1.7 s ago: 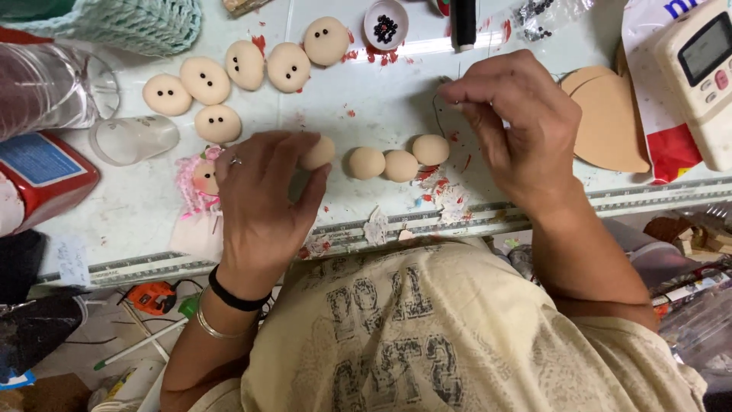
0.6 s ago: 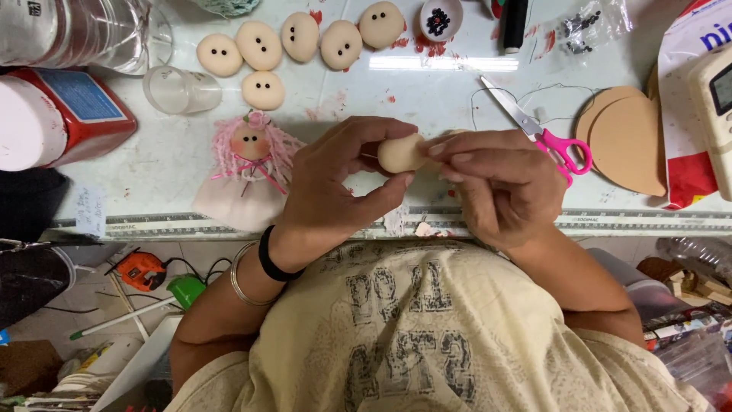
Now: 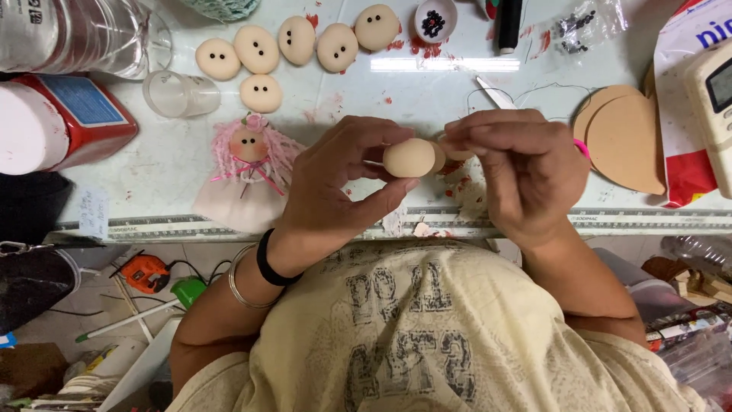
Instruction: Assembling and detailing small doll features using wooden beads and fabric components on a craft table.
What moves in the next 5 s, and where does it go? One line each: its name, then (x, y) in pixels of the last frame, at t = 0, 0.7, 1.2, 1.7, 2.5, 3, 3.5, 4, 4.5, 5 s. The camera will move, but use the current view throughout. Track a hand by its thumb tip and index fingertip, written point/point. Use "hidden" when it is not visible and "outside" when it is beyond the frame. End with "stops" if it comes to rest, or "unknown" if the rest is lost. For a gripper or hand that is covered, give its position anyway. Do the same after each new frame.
beige stuffed doll head: (408, 158) (418, 169) (417, 161) (417, 161) (421, 158) (414, 156) (413, 154) (413, 143) (407, 140) (413, 140)
dark-headed pin: hidden hidden (429, 174) (423, 175) (414, 170) (408, 166) (404, 162) (404, 155) (403, 149) (410, 150)
left hand: (412, 182)/(405, 138) (415, 188)/(414, 149) (413, 186)/(419, 139) (414, 184)/(422, 137) (419, 183)/(425, 140) (406, 173)/(412, 140) (401, 177)/(408, 138) (398, 160)/(404, 135) (407, 164)/(398, 129) (415, 167)/(400, 134)
right hand: (480, 137)/(477, 132) (454, 142)/(469, 135) (453, 199)/(461, 196) (433, 190)/(439, 188) (429, 177)/(428, 168) (490, 79)/(494, 64) outside (453, 170)/(465, 173) (460, 161)/(466, 170) (447, 162)/(447, 162)

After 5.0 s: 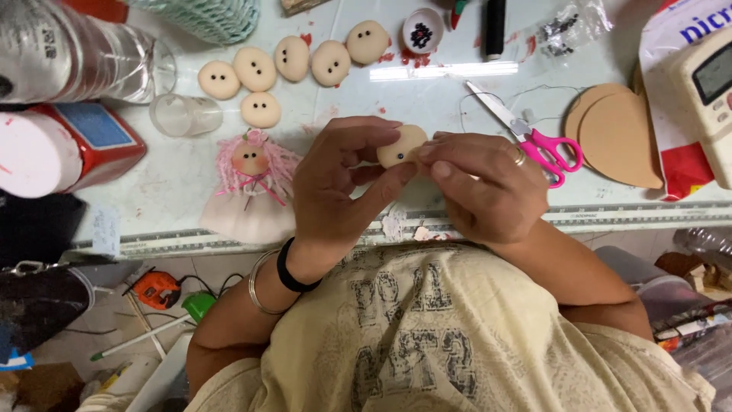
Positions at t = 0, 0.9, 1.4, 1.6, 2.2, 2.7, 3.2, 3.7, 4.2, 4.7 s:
beige stuffed doll head: (403, 147) (405, 146) (409, 148) (408, 148) (410, 142) (414, 144) (414, 144) (420, 149) stops
dark-headed pin: (400, 156) (402, 155) (403, 156) (404, 162) (405, 152) (410, 154) stops
left hand: (407, 171)/(389, 141) (409, 178)/(392, 137) (394, 171)/(395, 141) (399, 171)/(395, 146) (408, 176)/(400, 135) (411, 178)/(405, 133) (415, 178)/(405, 129) (413, 177)/(412, 137) (408, 168)/(410, 132) (406, 165)/(407, 141)
right hand: (436, 166)/(435, 166) (451, 169)/(451, 156) (439, 153)/(438, 150) (433, 161)/(440, 148) (427, 150)/(442, 128) (439, 154)/(448, 127) (438, 155)/(450, 133) (436, 155)/(450, 123) (430, 150)/(444, 122) (428, 153)/(440, 129)

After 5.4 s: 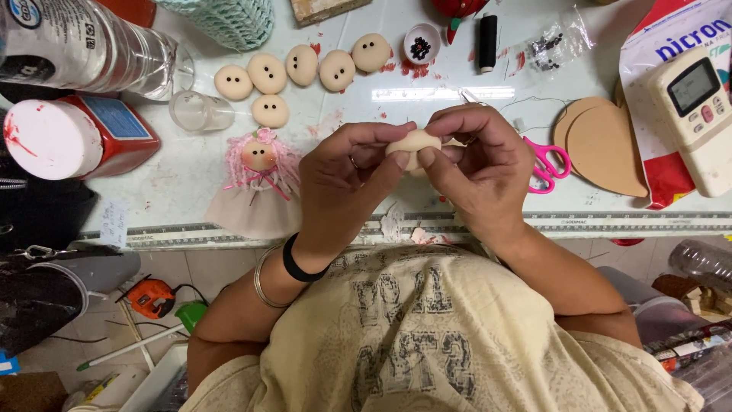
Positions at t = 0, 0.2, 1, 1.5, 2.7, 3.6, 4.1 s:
beige stuffed doll head: (414, 145) (412, 138) (405, 160) (363, 172) (355, 147) stops
dark-headed pin: (406, 148) (405, 148) hidden hidden (362, 143) hidden hidden
green-headed pin: (418, 148) (418, 148) hidden hidden (368, 147) hidden hidden
needle with black thread: hidden hidden hidden hidden hidden (491, 134) (453, 143)
left hand: (405, 156)/(405, 135) (402, 154)/(407, 122) (395, 175)/(396, 146) (356, 182)/(359, 167) (364, 183)/(368, 183) (474, 147)/(481, 138) (434, 152)/(434, 157)
right hand: (426, 149)/(437, 131) (426, 148)/(437, 125) (416, 167)/(425, 145) (584, 85)/(586, 85) (456, 165)/(462, 161) (534, 146)/(522, 144) (474, 230)/(544, 197)

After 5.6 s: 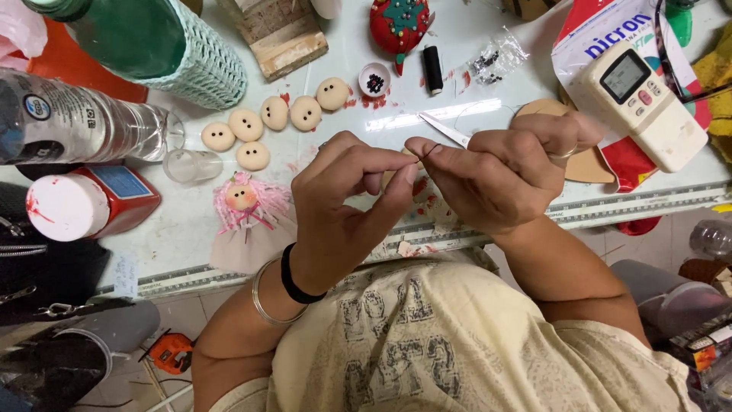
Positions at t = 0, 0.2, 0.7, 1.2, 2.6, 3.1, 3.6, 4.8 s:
needle with black thread: (419, 161) (415, 161) (398, 180) (352, 177) hidden hidden hidden hidden
white bottle cap: (374, 80) (374, 80) (374, 80) (374, 80) (374, 80) (374, 80) (374, 80) (395, 104)
small black beads: (374, 84) (374, 84) (374, 84) (374, 84) (374, 84) hidden hidden (394, 104)
left hand: (406, 167)/(410, 167) (402, 157)/(413, 150) (377, 179)/(373, 182) (324, 184)/(323, 187) (312, 185)/(315, 191) (351, 89)/(356, 92) (345, 78)/(365, 83) (369, 84)/(379, 78)
right hand: (420, 145)/(436, 153) (423, 161)/(437, 161) (410, 205)/(432, 222) (430, 191)/(444, 158) (625, 165)/(640, 161) (596, 113)/(582, 121) (570, 115)/(564, 125) (390, 115)/(400, 88)

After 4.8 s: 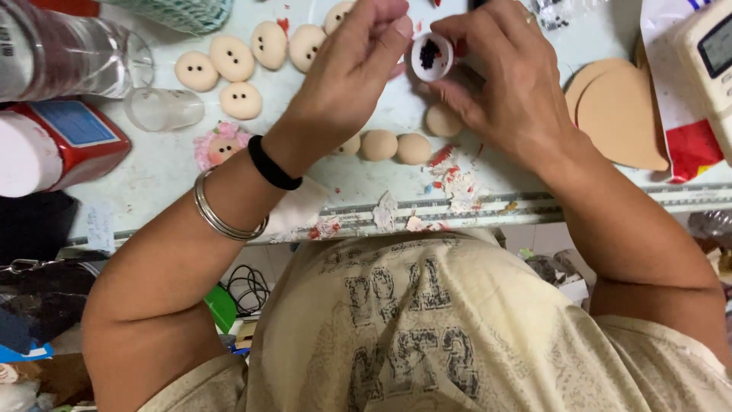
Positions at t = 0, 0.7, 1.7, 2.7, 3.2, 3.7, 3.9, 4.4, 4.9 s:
beige stuffed doll head: (349, 145) (349, 145) (349, 145) (349, 145) (349, 145) (349, 145) (349, 145) (349, 145) (332, 142)
white bottle cap: (432, 56) hidden (456, 34) stops
small black beads: (429, 55) (398, 77) stops
black thread spool: (482, 18) (482, 18) (483, 0) stops
left hand: (404, 26)/(416, 17) (398, 102)/(393, 54) (391, 41)/(390, 51) (427, 105)/(429, 99) (423, 101)/(423, 97) (415, 92)/(415, 85) (327, 140)/(338, 132) (316, 163)/(310, 155) (268, 184)/(265, 193)
right hand: (422, 70)/(441, 33) (446, 66)/(410, 28) (473, 57)/outside (466, 96)/(458, 102) (435, 101)/(435, 98) (456, 111)/(455, 91) (500, 112)/(479, 123) (437, 146)/(444, 148) (323, 152)/(333, 128)

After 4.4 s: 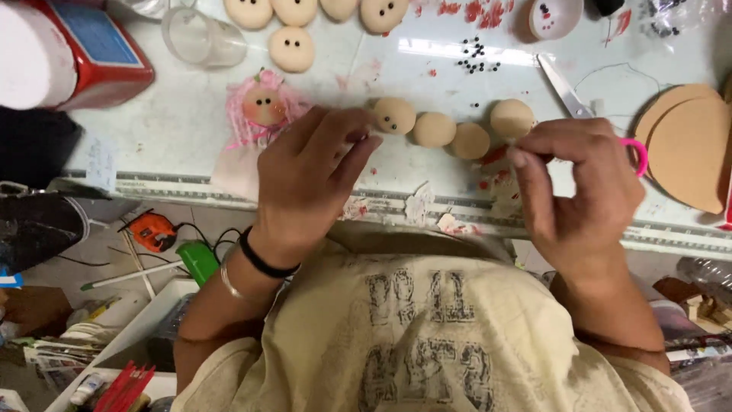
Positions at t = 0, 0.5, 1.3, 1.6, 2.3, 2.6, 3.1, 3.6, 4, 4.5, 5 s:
beige stuffed doll head: (393, 116) (392, 112) (443, 153) (438, 151) (464, 164) (466, 165) (473, 167) stops
dark-headed pin: (387, 119) (381, 123) (450, 169) (433, 158) (482, 175) (482, 175) (487, 178) stops
green-headed pin: (393, 125) (388, 130) (465, 182) (445, 173) (502, 190) stops
left hand: (373, 136)/(370, 125) (316, 150)/(316, 159) (442, 170)/(445, 155) (431, 161)/(447, 154) (471, 181)/(463, 173) (473, 179)/(465, 175) (476, 180)/(470, 179) (474, 178)/(468, 179) stops
right hand: (518, 143)/(528, 147) (378, 124)/(401, 99) (444, 172)/(468, 128) (542, 155)/(512, 127) (501, 160)/(489, 155) (498, 166)/(493, 153) (504, 162)/(496, 153) (511, 165)/(502, 146) (501, 160)/(494, 149) (503, 156)/(496, 147) (508, 160)/(500, 150)

